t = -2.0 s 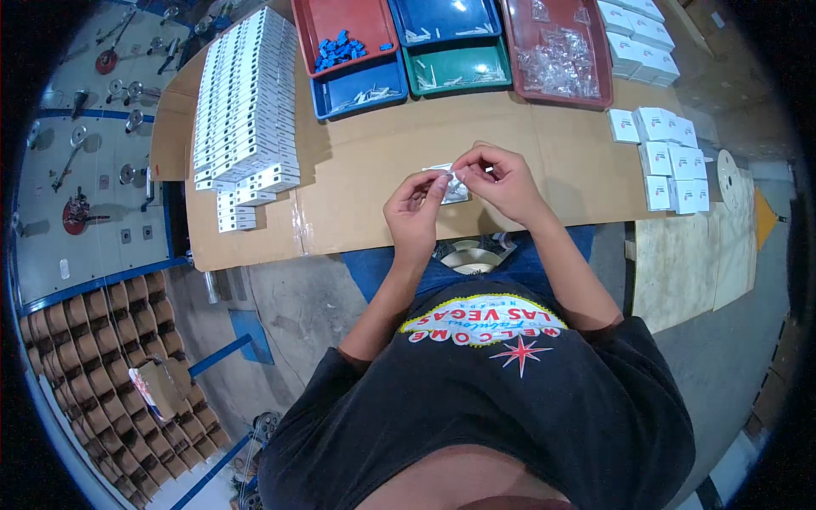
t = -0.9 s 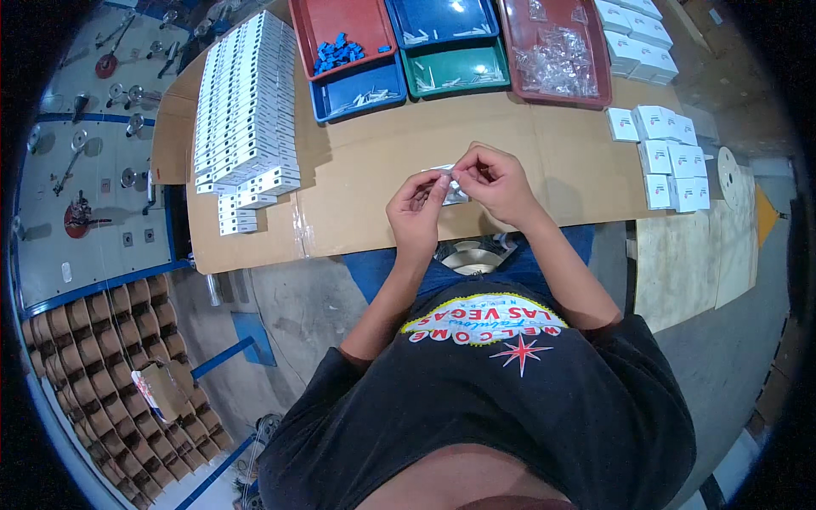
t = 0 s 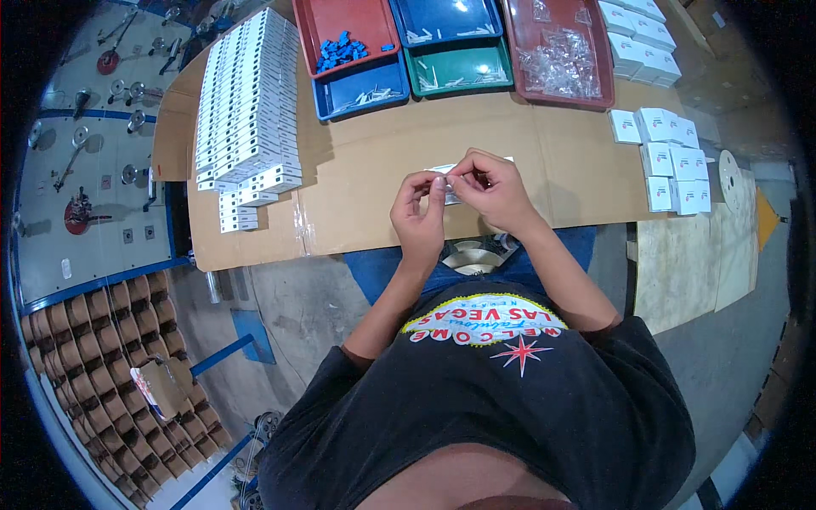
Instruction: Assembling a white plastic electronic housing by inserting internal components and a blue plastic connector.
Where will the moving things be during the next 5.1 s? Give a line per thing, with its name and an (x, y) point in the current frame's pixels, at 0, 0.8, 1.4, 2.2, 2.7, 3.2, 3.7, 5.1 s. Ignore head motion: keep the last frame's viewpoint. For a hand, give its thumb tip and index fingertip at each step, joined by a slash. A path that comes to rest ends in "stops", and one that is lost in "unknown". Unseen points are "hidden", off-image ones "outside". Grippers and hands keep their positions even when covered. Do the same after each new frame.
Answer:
small clear plastic bag of parts: (446, 182) (448, 180) (437, 187) (445, 205) (466, 272) (470, 250) (491, 244) (453, 186)
left hand: (441, 182)/(439, 174) (441, 174)/(441, 178) (424, 177)/(423, 183) (438, 198)/(436, 189) (458, 272)/(443, 256) (451, 260)/(439, 249) (426, 245)/(418, 240) (446, 190)/(440, 180)
right hand: (449, 182)/(453, 180) (451, 182)/(457, 178) (452, 190)/(461, 187) (462, 222)/(476, 214) (481, 268)/(503, 259) (483, 257)/(510, 249) (507, 241)/(536, 241) (464, 193)/(458, 181)

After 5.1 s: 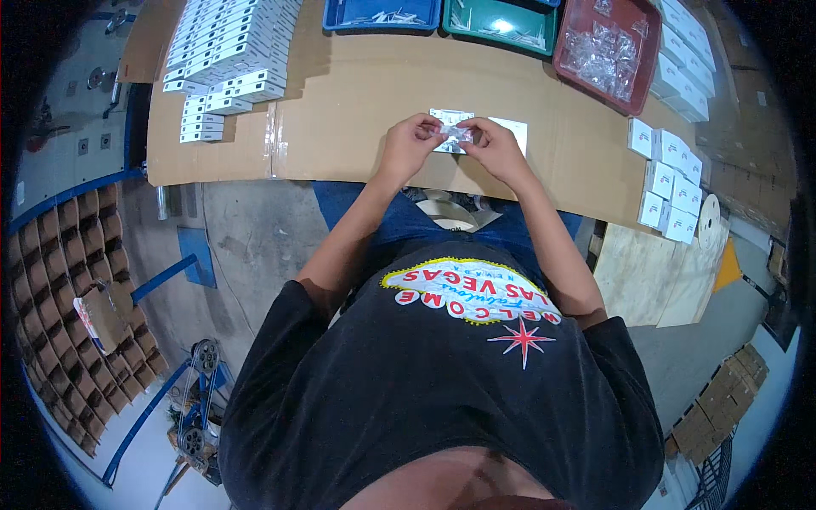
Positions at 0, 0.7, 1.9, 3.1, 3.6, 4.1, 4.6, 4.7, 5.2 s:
left hand: (445, 136)/(440, 124) (441, 131)/(438, 123) (437, 135)/(439, 128) (437, 137)/(433, 102) (443, 156)/(432, 109) (440, 154)/(427, 106) (455, 157)/(432, 103) stops
right hand: (464, 144)/(460, 131) (459, 140)/(457, 134) (462, 140)/(461, 134) (465, 140)/(463, 134) (470, 142)/(467, 133) (474, 139)/(472, 131) (482, 93)/(480, 88) (472, 60)/(469, 54) outside

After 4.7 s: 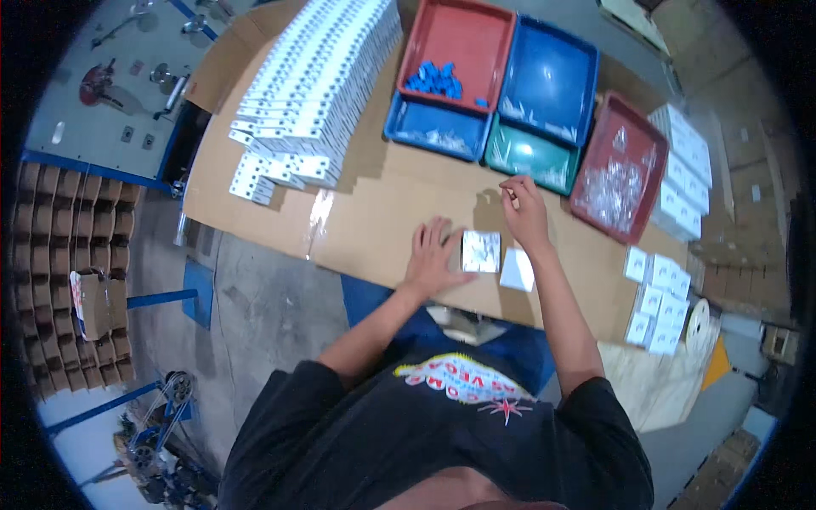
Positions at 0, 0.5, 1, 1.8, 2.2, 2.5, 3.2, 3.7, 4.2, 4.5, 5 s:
blue plastic connector: hidden hidden hidden (502, 90) (531, 137) (536, 152) (489, 224) (473, 236) stops
right hand: (503, 192)/(501, 186) (466, 78)/(464, 71) (458, 75)/(450, 69) (498, 103)/(503, 78) (548, 148)/(522, 114) (554, 165)/(527, 128) (487, 234)/(490, 214) (474, 246)/(474, 230) stops

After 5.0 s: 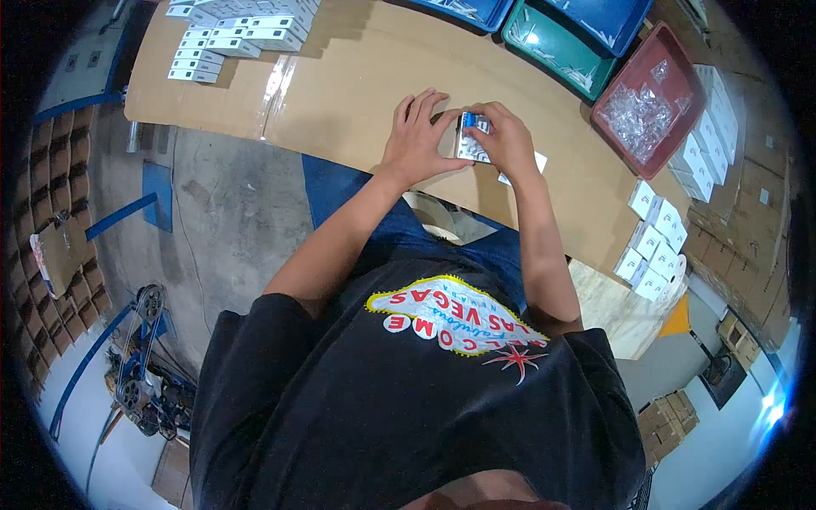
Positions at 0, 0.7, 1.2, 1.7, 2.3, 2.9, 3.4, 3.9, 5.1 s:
small clear plastic bag of parts: (473, 142) (473, 142) (473, 142) (473, 142) (473, 142) (473, 142) (473, 142) (473, 142) (484, 182)
white plastic housing base: (478, 138) (479, 138) (480, 137) (480, 139) (480, 138) (480, 138) (480, 138) (482, 138) (486, 191)
white square housing cover: (523, 168) (523, 168) (523, 168) (523, 168) (523, 168) (523, 168) (523, 168) (520, 165) (569, 209)
blue plastic connector: (469, 120) (470, 119) (470, 121) (470, 122) (470, 120) (469, 120) (468, 120) (466, 119) (462, 158)
left hand: (468, 162)/(463, 110) (468, 162)/(464, 110) (470, 163)/(464, 110) (468, 161)/(463, 111) (468, 162)/(463, 111) (469, 162)/(464, 111) (470, 163)/(464, 112) (465, 159)/(459, 111) (463, 180)/(482, 150)
right hand: (470, 131)/(471, 115) (469, 129)/(472, 111) (470, 130)/(472, 112) (473, 132)/(469, 114) (473, 131)/(473, 108) (472, 131)/(473, 113) (474, 131)/(476, 114) (539, 171)/(545, 174) (588, 211)/(578, 178)

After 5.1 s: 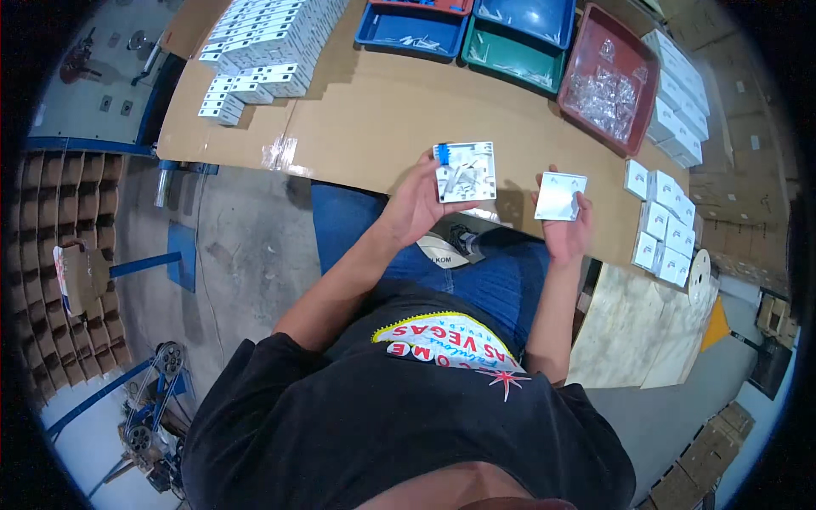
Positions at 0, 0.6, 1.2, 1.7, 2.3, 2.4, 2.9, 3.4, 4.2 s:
small clear plastic bag of parts: (467, 173) (488, 180) (470, 186) (479, 180) hidden hidden hidden hidden hidden
white plastic housing base: (465, 172) (487, 177) (470, 182) (478, 177) (466, 187) (467, 188) stops
white square housing cover: (561, 196) (569, 188) (563, 183) (565, 190) (478, 198) (478, 199) (478, 200) stops
blue plastic connector: (442, 154) (463, 157) (452, 157) (463, 150) (469, 165) (470, 166) (471, 166) stops
left hand: (444, 169)/(460, 148) (455, 155)/(494, 153) (442, 152)/(485, 149) (446, 146)/(492, 149) (445, 159)/(493, 165) (447, 160)/(493, 166) (452, 163)/(496, 170) stops
right hand: (581, 195)/(564, 170) (614, 204)/(582, 155) (610, 198)/(575, 156) (601, 210)/(572, 156) (466, 228)/(487, 162) (465, 228)/(487, 163) (465, 230)/(487, 165) (464, 235)/(485, 168) (467, 238)/(489, 169)

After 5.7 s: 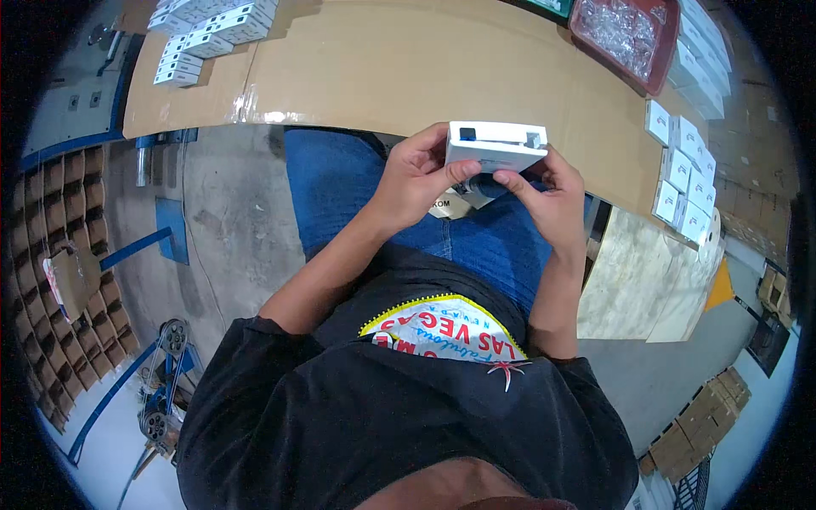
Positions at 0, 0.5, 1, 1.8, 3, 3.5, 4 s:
white plastic housing base: (497, 134) (491, 163) (459, 135) (454, 158) (447, 166) (438, 126) (479, 140)
white square housing cover: (495, 156) (490, 180) (451, 155) (450, 179) (448, 186) (439, 148) (470, 165)
left hand: (473, 166)/(476, 132) (466, 188)/(485, 145) (432, 170)/(439, 135) (415, 196)/(426, 137) (446, 188)/(468, 146) (435, 166)/(436, 131) (463, 168)/(467, 146)
right hand: (497, 178)/(508, 146) (506, 177)/(505, 146) (481, 174)/(506, 125) (483, 190)/(509, 146) (480, 174)/(488, 140) (468, 170)/(482, 134) (496, 154)/(499, 131)

